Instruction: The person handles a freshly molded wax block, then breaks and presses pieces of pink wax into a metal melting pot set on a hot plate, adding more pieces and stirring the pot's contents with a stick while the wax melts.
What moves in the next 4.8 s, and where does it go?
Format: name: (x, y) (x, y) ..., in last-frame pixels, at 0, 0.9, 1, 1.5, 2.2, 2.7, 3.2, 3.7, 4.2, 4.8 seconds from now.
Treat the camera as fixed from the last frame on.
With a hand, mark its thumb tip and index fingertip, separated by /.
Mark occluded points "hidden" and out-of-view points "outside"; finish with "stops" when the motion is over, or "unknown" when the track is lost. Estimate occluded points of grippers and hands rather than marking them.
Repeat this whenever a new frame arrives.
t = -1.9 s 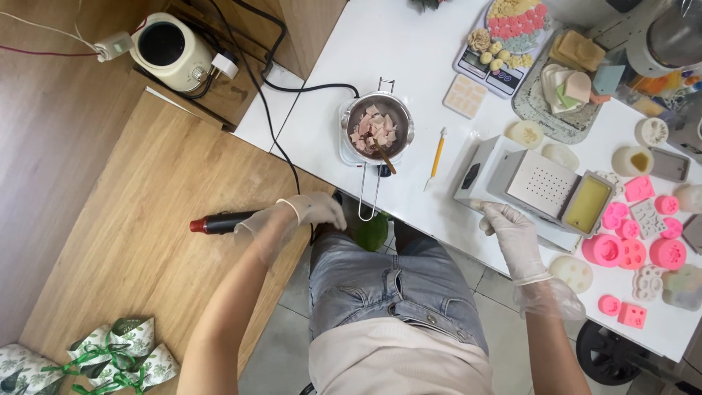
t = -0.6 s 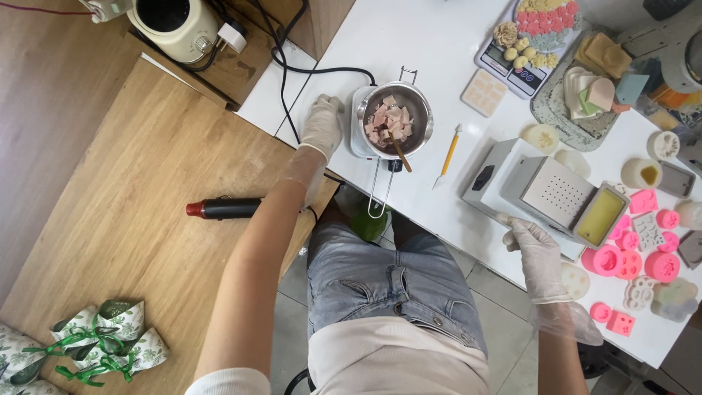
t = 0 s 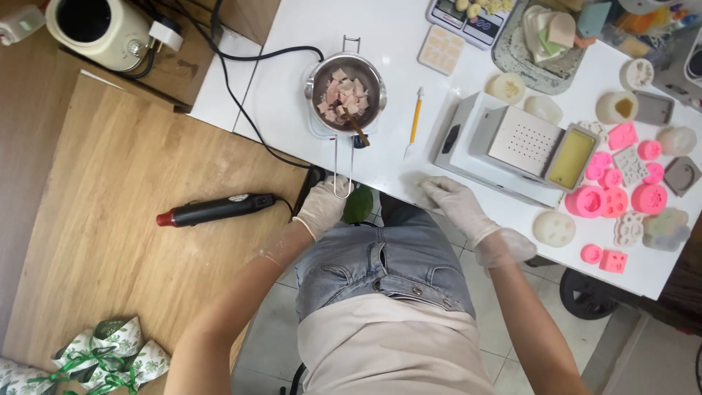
yellow sculpting tool with white tips: (415, 121) (415, 121) (415, 121) (418, 109) (432, 182) (471, 209) (433, 171) (437, 156) (390, 178) (391, 159)
left hand: (338, 197)/(345, 188) (340, 200)/(342, 191) (340, 200)/(342, 192) (338, 202)/(340, 194) (340, 202)/(341, 197) (345, 205)/(347, 201) (335, 203)/(336, 199) stops
right hand: (429, 184)/(423, 185) (398, 153)/(396, 145) (400, 142)/(398, 133) (395, 129)/(398, 125) (427, 186)/(422, 167) (445, 194)/(447, 185) (420, 174)/(424, 163) (421, 161)/(429, 151) (381, 196)/(372, 178) (382, 175)/(370, 159)

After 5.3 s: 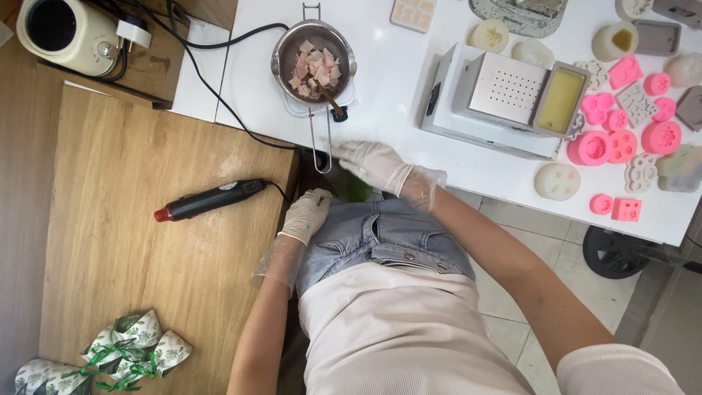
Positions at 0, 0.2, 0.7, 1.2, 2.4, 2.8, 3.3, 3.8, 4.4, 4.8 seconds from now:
yellow sculpting tool with white tips: (349, 157) (342, 154) (398, 102) (381, 129) (397, 168) (429, 172) (427, 168) (421, 172) (393, 159) (377, 176)
left hand: (328, 197)/(327, 194) (327, 196)/(327, 193) (328, 197)/(327, 193) (326, 198)/(325, 194) (327, 196)/(327, 193) (326, 196)/(325, 193) (324, 195)/(323, 192) (327, 195)/(326, 192) (328, 196)/(327, 193) (324, 180)/(345, 183)
right hand: (346, 161)/(334, 145) (340, 169)/(326, 157) (394, 108)/(386, 94) (385, 140)/(376, 124) (389, 175)/(378, 161) (421, 174)/(411, 164) (417, 173)/(406, 160) (412, 172)/(405, 167) (382, 168)/(373, 163) (382, 172)/(365, 172)

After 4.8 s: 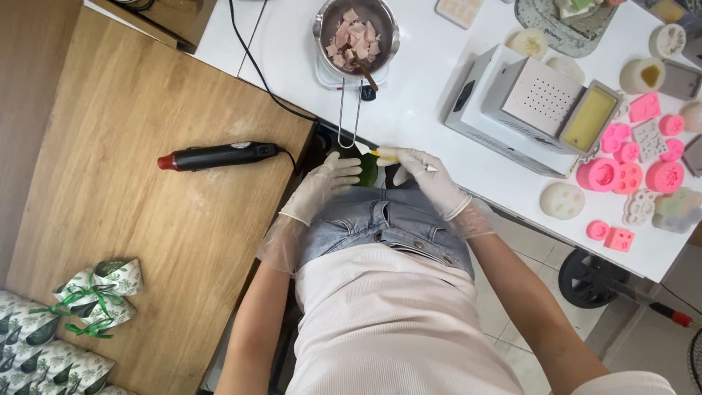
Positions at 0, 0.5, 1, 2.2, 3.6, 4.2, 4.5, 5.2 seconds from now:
yellow sculpting tool with white tips: (393, 158) (380, 169) (383, 173) (446, 185) (497, 289) (480, 246) (512, 226) (506, 212)
left hand: (337, 154)/(356, 161) (350, 156)/(357, 159) (290, 149)/(323, 150) (369, 80)/(399, 57) (483, 221)/(489, 136) (451, 156)/(460, 102) (441, 151)/(433, 132) (455, 144)/(450, 113)
right hand: (399, 154)/(381, 152) (384, 169)/(367, 168) (395, 175)/(372, 172) (449, 190)/(435, 183) (430, 289)/(447, 276) (465, 305)/(436, 254) (613, 290)/(506, 197) (553, 220)/(506, 230)

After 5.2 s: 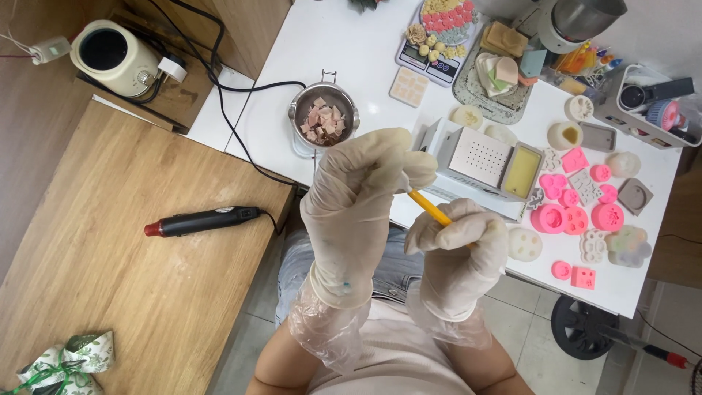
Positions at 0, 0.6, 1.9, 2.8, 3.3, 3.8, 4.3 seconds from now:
yellow sculpting tool with white tips: (439, 216) (437, 205) (413, 219) (410, 225) (411, 227) (426, 242) (439, 287)
left hand: (392, 163)/(387, 144) (410, 168)/(409, 149) (375, 147)/(415, 157) (388, 160)/(426, 155) (356, 135)/(403, 195) (363, 140)/(394, 94) (306, 201)/(368, 78)
right hand: (477, 225)/(448, 240) (479, 219)/(456, 232) (424, 240)/(416, 226) (407, 241)/(393, 232) (397, 251)/(390, 230) (459, 268)/(432, 261) (516, 285)/(459, 295)

